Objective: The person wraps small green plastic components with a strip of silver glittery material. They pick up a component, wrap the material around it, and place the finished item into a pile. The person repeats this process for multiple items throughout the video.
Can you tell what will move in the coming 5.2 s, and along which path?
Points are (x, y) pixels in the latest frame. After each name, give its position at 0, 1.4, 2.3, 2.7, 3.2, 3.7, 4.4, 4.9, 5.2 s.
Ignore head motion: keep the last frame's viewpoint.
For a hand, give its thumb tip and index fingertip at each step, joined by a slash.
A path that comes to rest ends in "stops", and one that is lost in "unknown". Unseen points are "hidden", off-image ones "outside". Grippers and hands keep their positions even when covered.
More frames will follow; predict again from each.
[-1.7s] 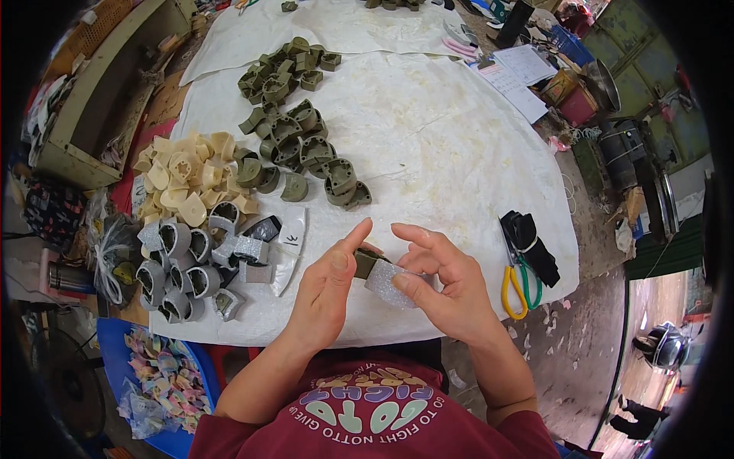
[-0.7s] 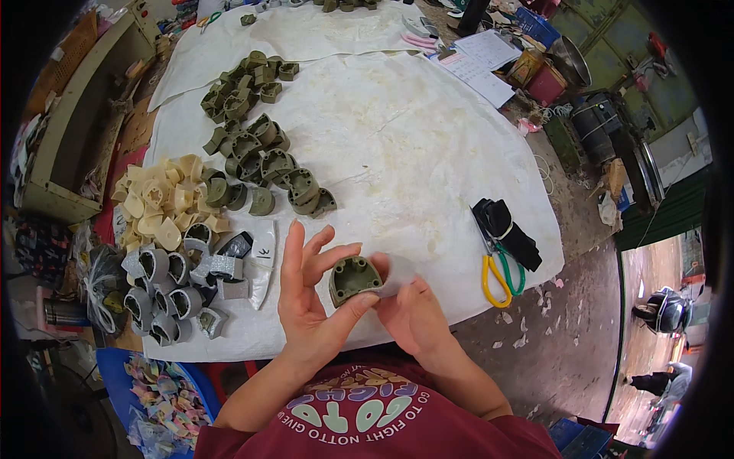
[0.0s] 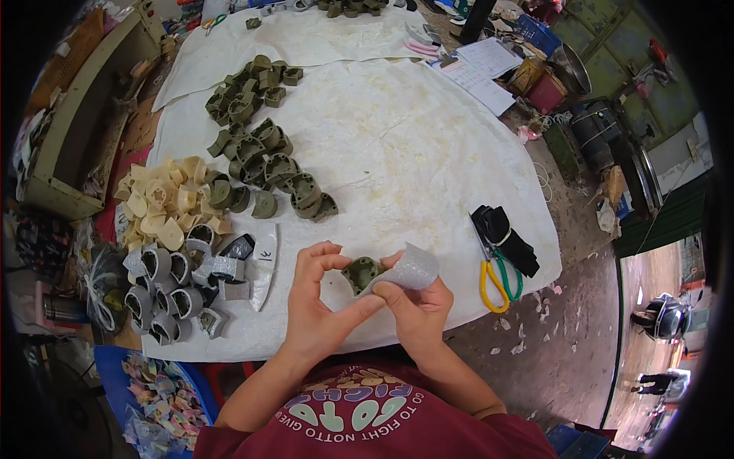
green plastic component: (364, 274) (361, 298) (361, 287) (370, 299) (370, 301) (363, 277) (361, 278) (358, 288) (349, 281)
silver glittery strip: (408, 270) (383, 298) (372, 282) (371, 296) (364, 301) (351, 281) (354, 280) (354, 287) (347, 281)
left hand: (377, 307)/(349, 266) (372, 322)/(365, 270) (365, 309)/(374, 263) (361, 312)/(369, 275) (348, 292)/(359, 257) (365, 294)/(353, 251) (365, 307)/(355, 246) (363, 312)/(341, 248) (358, 303)/(333, 241)
right hand: (384, 285)/(394, 258) (382, 305)/(385, 290) (373, 301)/(381, 285) (378, 320)/(363, 274) (380, 286)/(370, 266) (369, 274)/(357, 247) (378, 262)/(351, 251) (377, 258)/(349, 243) (362, 263)/(345, 240)

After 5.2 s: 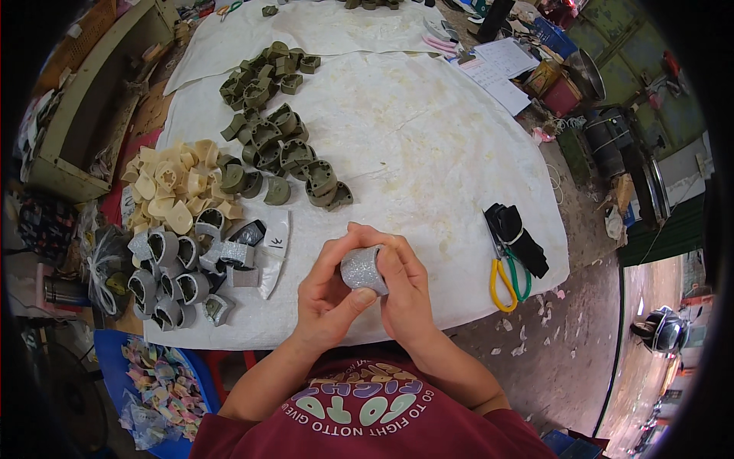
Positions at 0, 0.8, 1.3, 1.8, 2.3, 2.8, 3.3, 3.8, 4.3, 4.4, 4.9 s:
green plastic component: (365, 271) (366, 273) (362, 288) (367, 287) (361, 276) (358, 282) (357, 293) (349, 279) (344, 276) stops
silver glittery strip: (362, 271) (354, 274) (348, 292) (360, 287) (350, 281) (360, 297) (358, 302) (350, 291) (338, 272) (342, 280) (344, 280)
left hand: (372, 294)/(350, 229) (353, 293)/(330, 218) (333, 291)/(339, 224) (345, 285)/(346, 234) (371, 310)/(334, 240) (332, 294)/(338, 229) (333, 290)/(329, 229) (327, 277)/(324, 228) (322, 276)/(311, 216) (318, 265)/(315, 218) (313, 255)/(323, 225)
right hand: (379, 254)/(362, 229) (377, 261)/(353, 235) (374, 276)/(347, 268) (365, 284)/(355, 256) (369, 260)/(362, 239) (342, 319)/(338, 252) (340, 310)/(333, 260) (348, 302)/(339, 248) (357, 268)/(337, 247) (355, 268)/(333, 251) (336, 265)/(321, 249)

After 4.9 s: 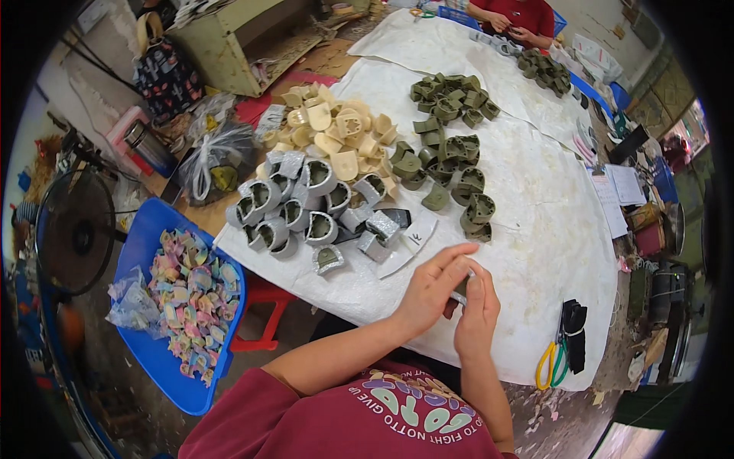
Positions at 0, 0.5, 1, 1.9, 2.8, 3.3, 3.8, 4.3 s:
green plastic component: (461, 289) (408, 276) (402, 188) (373, 202) stops
silver glittery strip: (459, 296) (419, 272) (417, 181) (371, 205) stops
clear "thank you" plastic bag: (138, 306) (138, 306) (138, 306) (138, 306) (140, 304) (135, 307) (216, 293) (296, 244)
left hand: (463, 263)/(472, 245) (405, 279)/(395, 227) (321, 265)/(296, 211) (163, 312)/(192, 256) (158, 320)/(154, 324) (120, 299)/(122, 298) (150, 248)/(155, 252) (226, 189)/(229, 196)
right hand: (474, 280)/(461, 263) (406, 286)/(414, 242) (402, 201)/(417, 168) (180, 277)/(171, 236) (278, 285)/(274, 280) (242, 304)/(233, 290) (236, 257)/(232, 259) (302, 217)/(292, 212)

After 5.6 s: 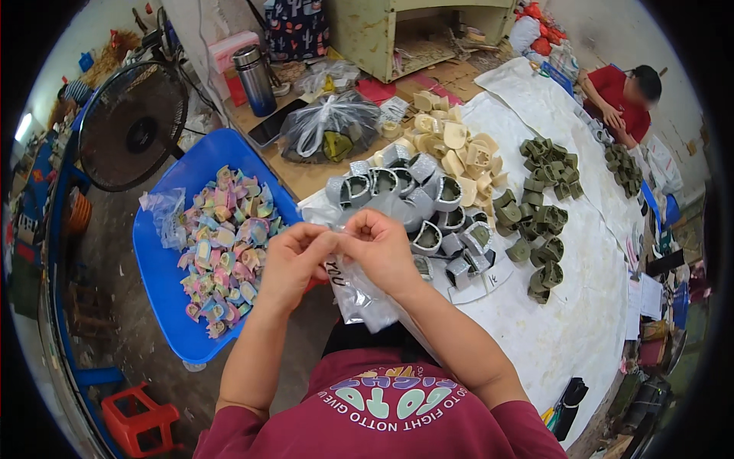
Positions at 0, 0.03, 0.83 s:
left hand: (331, 235)/(331, 239) (328, 234)/(328, 239) (328, 255)/(332, 255)
right hand: (334, 237)/(342, 235) (332, 240)/(339, 237) (359, 234)/(361, 243)

